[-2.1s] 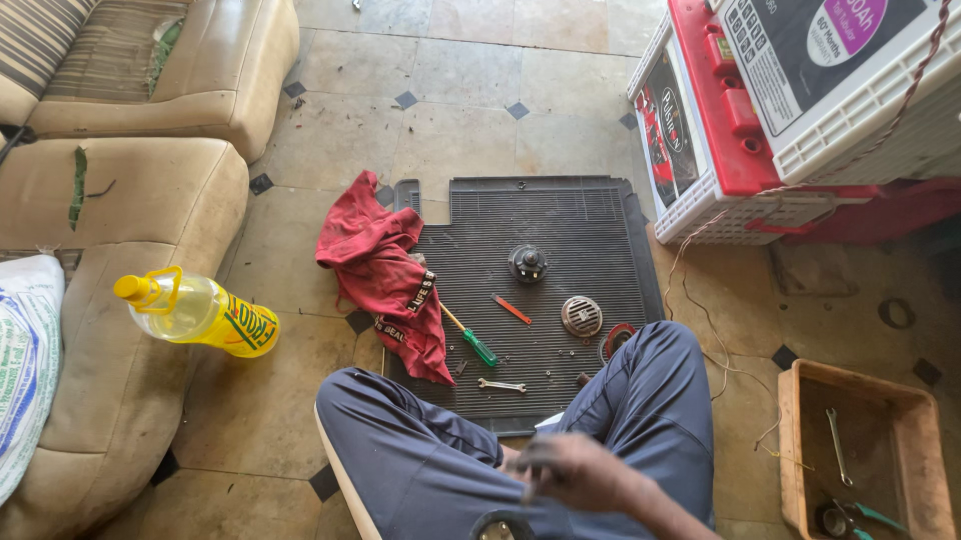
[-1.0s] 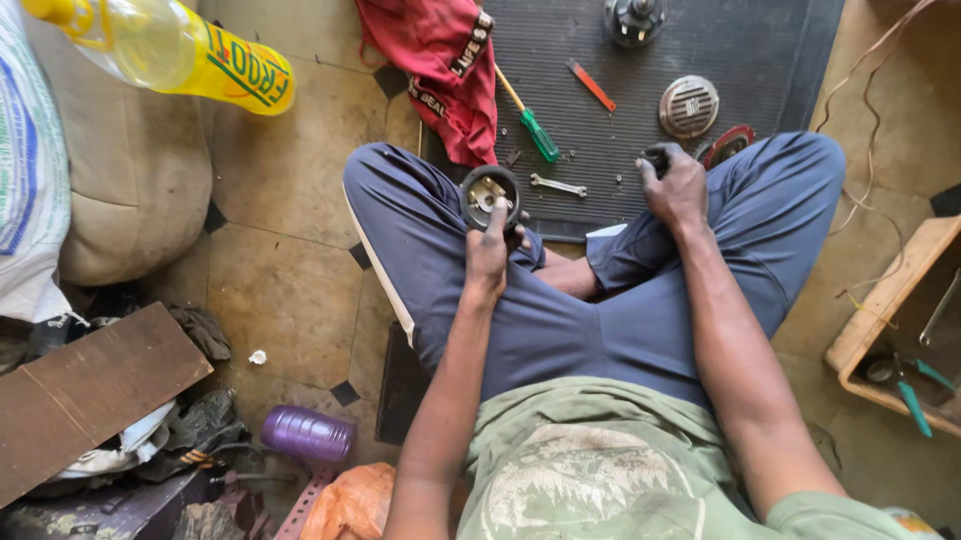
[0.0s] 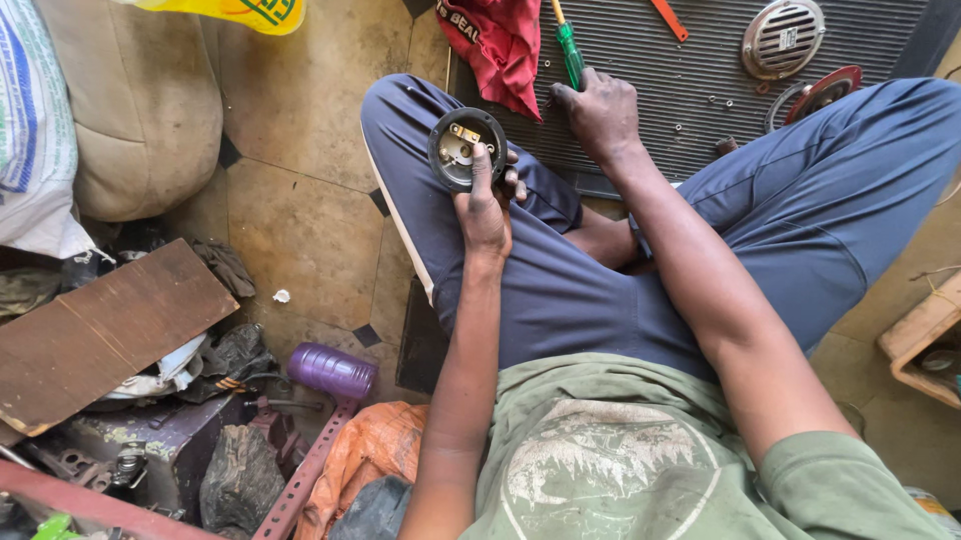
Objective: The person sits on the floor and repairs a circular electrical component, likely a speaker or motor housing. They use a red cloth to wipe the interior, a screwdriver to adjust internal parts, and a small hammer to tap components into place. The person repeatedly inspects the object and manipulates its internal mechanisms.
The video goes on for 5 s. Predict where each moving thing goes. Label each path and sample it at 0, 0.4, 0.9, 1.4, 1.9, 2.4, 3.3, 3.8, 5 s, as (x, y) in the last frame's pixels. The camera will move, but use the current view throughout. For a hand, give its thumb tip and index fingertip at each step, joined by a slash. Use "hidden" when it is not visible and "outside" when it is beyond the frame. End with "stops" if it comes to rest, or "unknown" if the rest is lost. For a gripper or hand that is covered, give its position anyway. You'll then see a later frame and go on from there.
round black horn housing: (467, 148) (467, 147) (470, 143) (492, 140) (519, 141) (523, 140) (522, 139) (522, 139) (532, 175)
small brown contact strip: (531, 113) (519, 114) (521, 117) (524, 122) (446, 192) (428, 200) (435, 189) (443, 186) (466, 208)
left hand: (477, 147)/(495, 143) (476, 146)/(495, 140) (478, 142)/(498, 139) (503, 141)/(522, 140) (528, 147)/(551, 161) (529, 149)/(548, 151) (521, 145)/(545, 144) (517, 140)/(554, 154) (538, 171)/(546, 151)
right hand: (562, 97)/(556, 90) (530, 121)/(528, 111) (543, 20)/(544, 15) (564, 106)/(559, 93) (537, 145)/(530, 139) (542, 156)/(516, 138) (544, 154)/(525, 136) (550, 155)/(531, 135) (533, 154)/(538, 135)

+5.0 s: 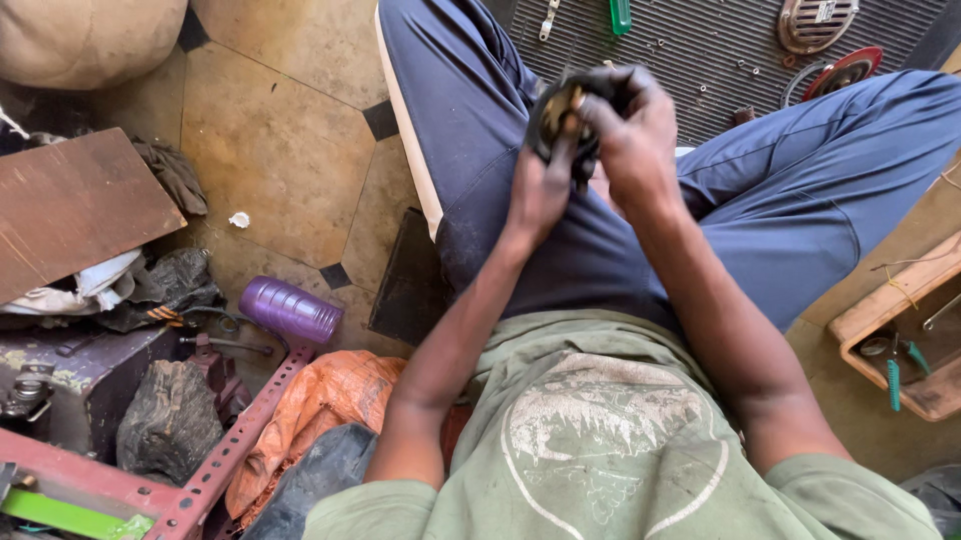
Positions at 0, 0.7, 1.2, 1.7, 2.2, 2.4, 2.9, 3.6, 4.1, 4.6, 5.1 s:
round black horn housing: (568, 123) (515, 233) (525, 235) (501, 234) (506, 240) (507, 239) (524, 237) (531, 226) (521, 234) (530, 224) (526, 224)
red-rimmed diaphragm disc: (842, 73) (842, 73) (842, 73) (842, 73) (842, 73) (842, 73) (842, 73) (842, 73) (842, 73) (842, 73) (841, 95)
left hand: (575, 119)/(581, 103) (518, 227)/(529, 219) (522, 226)/(537, 219) (498, 229)/(512, 221) (498, 234)/(515, 234) (497, 233)/(513, 235) (528, 226)/(533, 225) (536, 219)/(545, 215) (522, 224)/(533, 219) (534, 207)/(542, 210) (532, 209)/(536, 210)
right hand: (578, 98)/(586, 78) (532, 217)/(537, 203) (539, 215)/(554, 206) (530, 235)/(537, 209) (527, 234)/(557, 225) (527, 235)/(560, 230) (546, 223)/(570, 221) (745, 112)/(721, 135) (918, 152)/(900, 165) (784, 153)/(799, 150) (771, 93)/(780, 84)

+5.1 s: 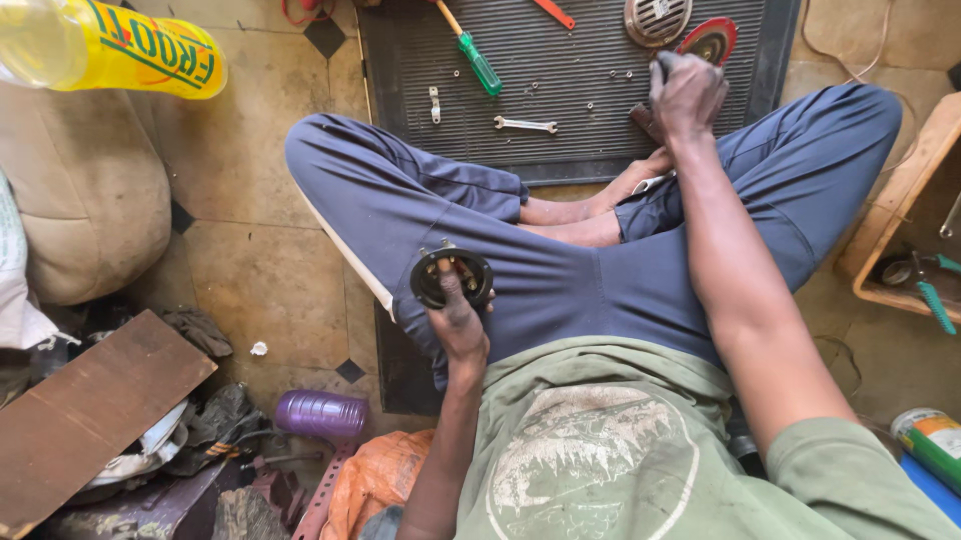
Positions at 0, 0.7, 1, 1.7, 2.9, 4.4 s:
round black horn housing: (451, 280) (522, 270) (526, 274) (519, 273) (495, 270) (514, 245)
silver metal bracket: (434, 104) (434, 104) (434, 104) (434, 104) (434, 104) (519, 242)
red-rimmed diaphragm disc: (706, 45) (676, 70) stops
left hand: (445, 269)/(461, 262) (524, 257)/(532, 268) (527, 262)/(532, 274) (521, 259)/(529, 266) (487, 262)/(519, 262) (503, 242)/(532, 264)
right hand: (655, 62)/(659, 49) (562, 273)/(561, 260) (553, 275)/(537, 265) (539, 260)/(534, 247) (446, 102)/(440, 66) (555, 274)/(526, 264)

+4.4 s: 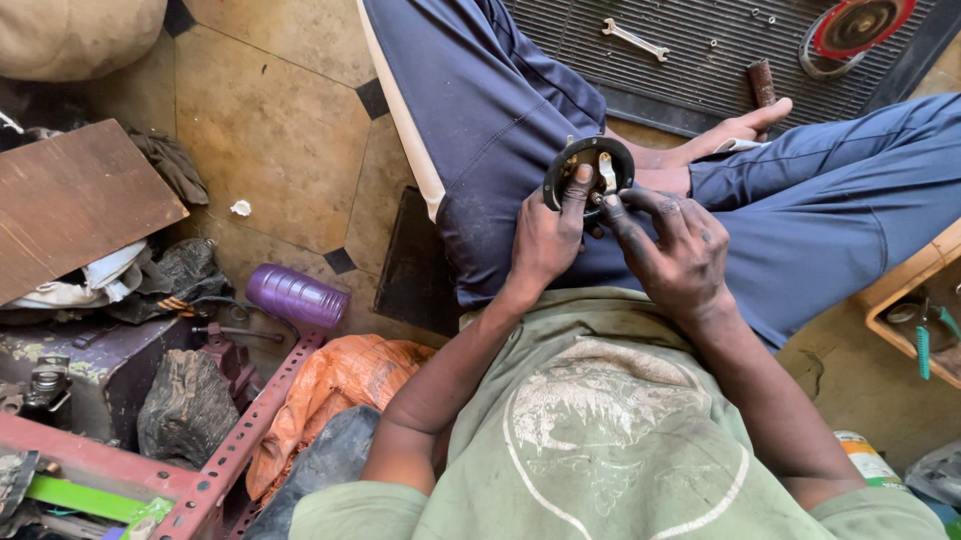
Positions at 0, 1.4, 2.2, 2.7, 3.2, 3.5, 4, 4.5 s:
round black horn housing: (589, 177) (606, 167) (592, 179) (591, 185) (592, 185) (576, 186) (541, 177) (550, 171)
silver metal bracket: (607, 172) (610, 158) (602, 165) (596, 178) (591, 177) (580, 183) (561, 167) (568, 158)
left hand: (586, 168)/(592, 205) (602, 165)/(587, 173) (590, 174)/(587, 167) (585, 180)/(590, 175) (587, 180)/(596, 188) (566, 177)/(599, 198) (534, 165)/(570, 176) (541, 158)/(573, 171)
right hand: (629, 220)/(609, 198) (613, 184)/(623, 150) (604, 182)/(620, 171) (607, 192)/(617, 184) (611, 191)/(623, 178) (640, 173)/(647, 167) outside outside

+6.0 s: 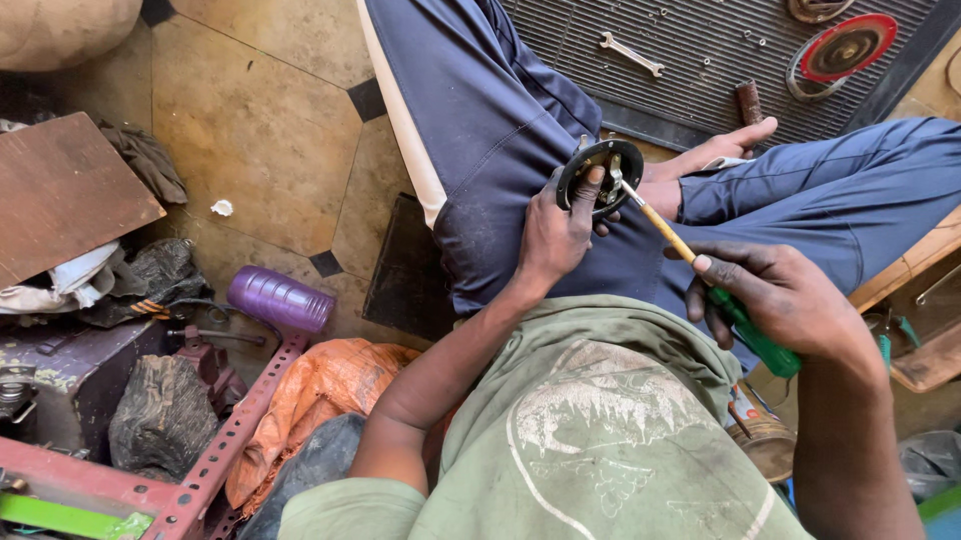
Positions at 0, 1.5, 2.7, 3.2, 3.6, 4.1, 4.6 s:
green-handled screwdriver: (709, 276) (679, 263) (630, 195) (662, 189) (661, 187) (654, 188) (651, 194)
left hand: (599, 170)/(600, 181) (603, 186)/(599, 189) (581, 174)/(597, 190) (580, 173)/(605, 186) (587, 170)/(607, 193) (568, 168)/(599, 196) (570, 173)/(595, 192)
right hand: (700, 262)/(673, 252) (679, 275)/(676, 254) (600, 204)/(625, 195) (621, 188)/(622, 173) (611, 185)/(618, 180) (604, 190)/(619, 177) (595, 200)/(624, 180)

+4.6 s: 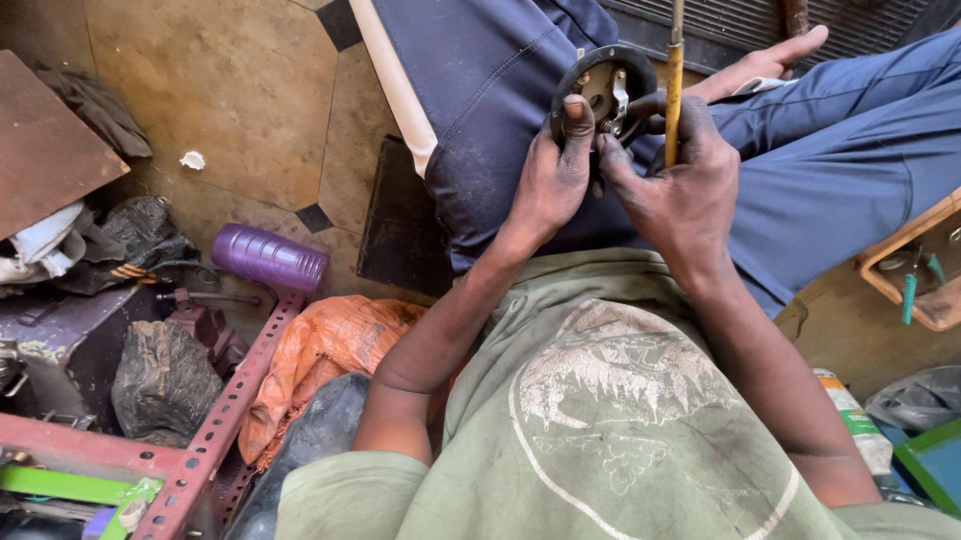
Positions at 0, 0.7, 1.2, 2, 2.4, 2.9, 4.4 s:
round black horn housing: (604, 96) (608, 87) (600, 94) (538, 133) (551, 125) (569, 121) (549, 99)
green-handled screwdriver: (673, 127) (666, 112) (651, 143) (593, 160) (615, 144) (636, 114) (631, 107)
silver metal bracket: (619, 98) (624, 91) (618, 82) (544, 120) (554, 113) hidden hidden
left hand: (579, 107)/(607, 130) (579, 92)/(618, 148) (575, 93)/(618, 117) (501, 163)/(567, 159) (549, 193)/(527, 183) (570, 174)/(574, 103) (572, 120)/(558, 109)
right hand: (607, 139)/(641, 113) (608, 124)/(654, 82) (592, 169)/(630, 100) (594, 161)/(562, 143) (596, 146)/(585, 136) (607, 140)/(600, 106) (607, 126)/(603, 103)

